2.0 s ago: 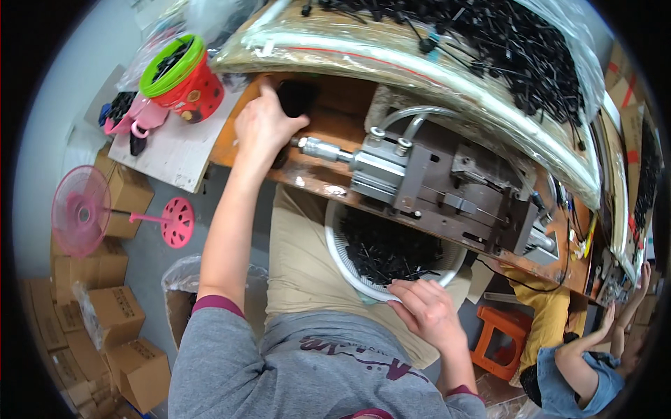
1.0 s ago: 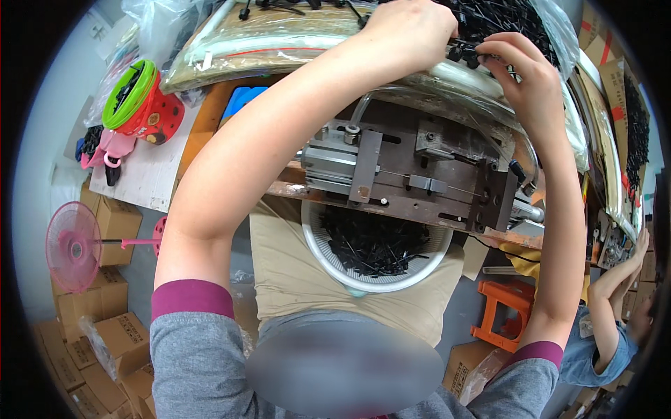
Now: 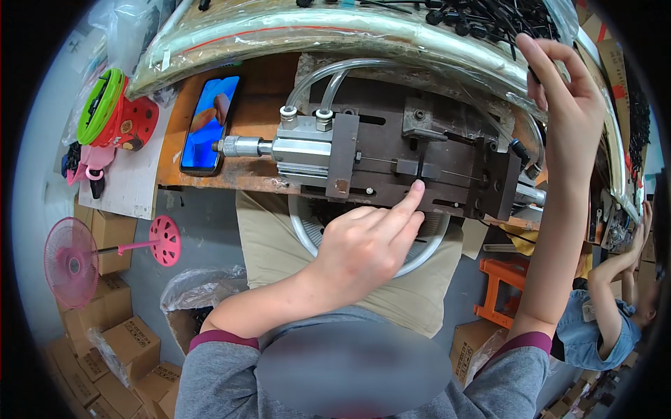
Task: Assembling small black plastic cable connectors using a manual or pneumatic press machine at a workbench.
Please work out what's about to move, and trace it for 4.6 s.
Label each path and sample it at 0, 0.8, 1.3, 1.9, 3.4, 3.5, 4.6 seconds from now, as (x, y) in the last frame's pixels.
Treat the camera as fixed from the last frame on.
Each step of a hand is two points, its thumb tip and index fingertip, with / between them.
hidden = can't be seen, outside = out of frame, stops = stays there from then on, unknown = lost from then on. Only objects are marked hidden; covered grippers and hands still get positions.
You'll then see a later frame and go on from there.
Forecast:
black plastic connector: (521, 44) (459, 188) (418, 168) hidden hidden hidden hidden
black plastic connector: hidden hidden outside (430, 134) hidden hidden hidden
small bunch of black connectors: hidden hidden hidden hidden (525, 91) (523, 112) (505, 202)
left hand: (407, 233)/(412, 215) (412, 240)/(415, 212) outside (404, 201)/(424, 165) (423, 142)/(446, 73) (423, 142)/(446, 69) (414, 227)/(409, 207)
right hand: (525, 53)/(525, 46) (449, 229)/(457, 210) (413, 221)/(418, 211) (513, 83)/(511, 60) (569, 112)/(544, 84) (562, 128)/(536, 98) (491, 236)/(519, 223)

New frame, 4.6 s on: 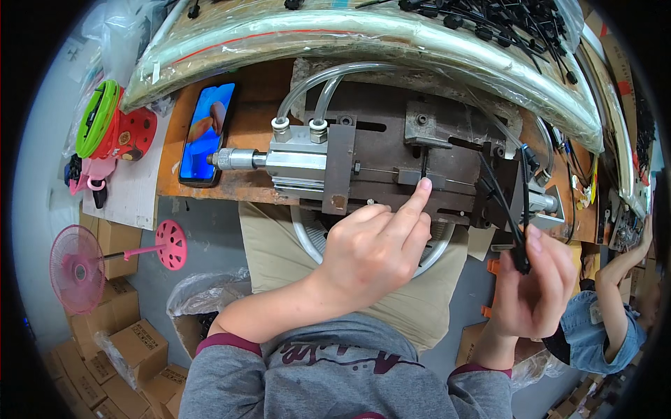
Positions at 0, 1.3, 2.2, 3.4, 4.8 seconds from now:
small bunch of black connectors: (514, 215) (498, 250) (542, 210) (423, 177) hidden
black plastic connector: hidden hidden (424, 176) (398, 228) hidden
left hand: (418, 237)/(413, 218) (410, 241)/(421, 216) (410, 235)/(415, 218) (381, 289)/(381, 262) outside
right hand: (498, 249)/(528, 238) (524, 240)/(537, 206) (554, 246)/(551, 204) (419, 231)/(424, 220) (421, 254)/(418, 232)

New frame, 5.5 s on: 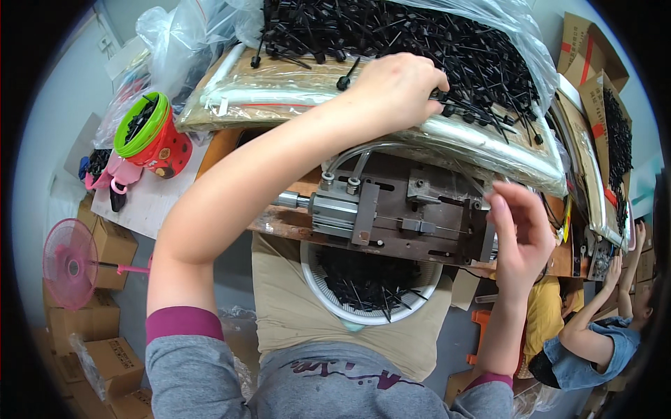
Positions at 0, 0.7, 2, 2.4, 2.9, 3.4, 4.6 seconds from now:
black plastic connector: hidden (409, 86) (418, 228) (417, 225) (421, 223) (420, 238) hidden
bunch of black connectors: hidden hidden (442, 100) (449, 75) (515, 84) (475, 248) (484, 270)
black plastic connector: hidden hidden hidden hidden hidden (416, 277) (418, 235)
left hand: (441, 105)/(441, 87) (399, 91)/(401, 80) (407, 280)/(413, 266) (406, 274)/(410, 259) (408, 272)/(413, 259) (403, 297)/(422, 262) (423, 321)/(441, 289)
right hand: (496, 198)/(497, 186) (472, 97)/(460, 73) (462, 110)/(456, 104) (458, 94)/(461, 82) (529, 80)/(520, 67) (486, 233)/(474, 223) (498, 259)/(486, 255)

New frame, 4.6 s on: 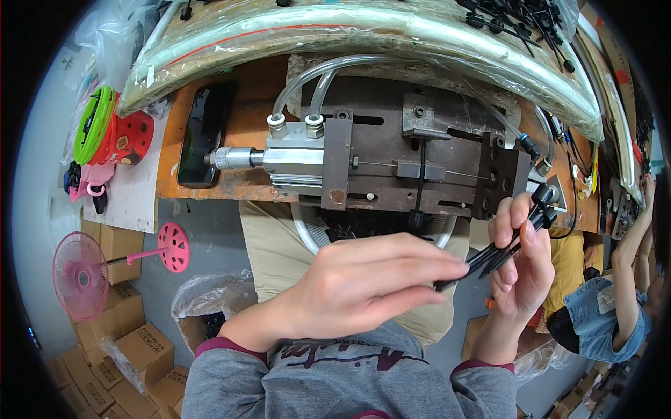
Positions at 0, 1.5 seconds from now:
bunch of black connectors: (514, 236) (481, 255)
black plastic connector: (461, 272) (418, 225)
left hand: (430, 306)/(455, 268) (407, 265)/(413, 228)
right hand: (534, 222)/(517, 215) (465, 262)/(479, 230)

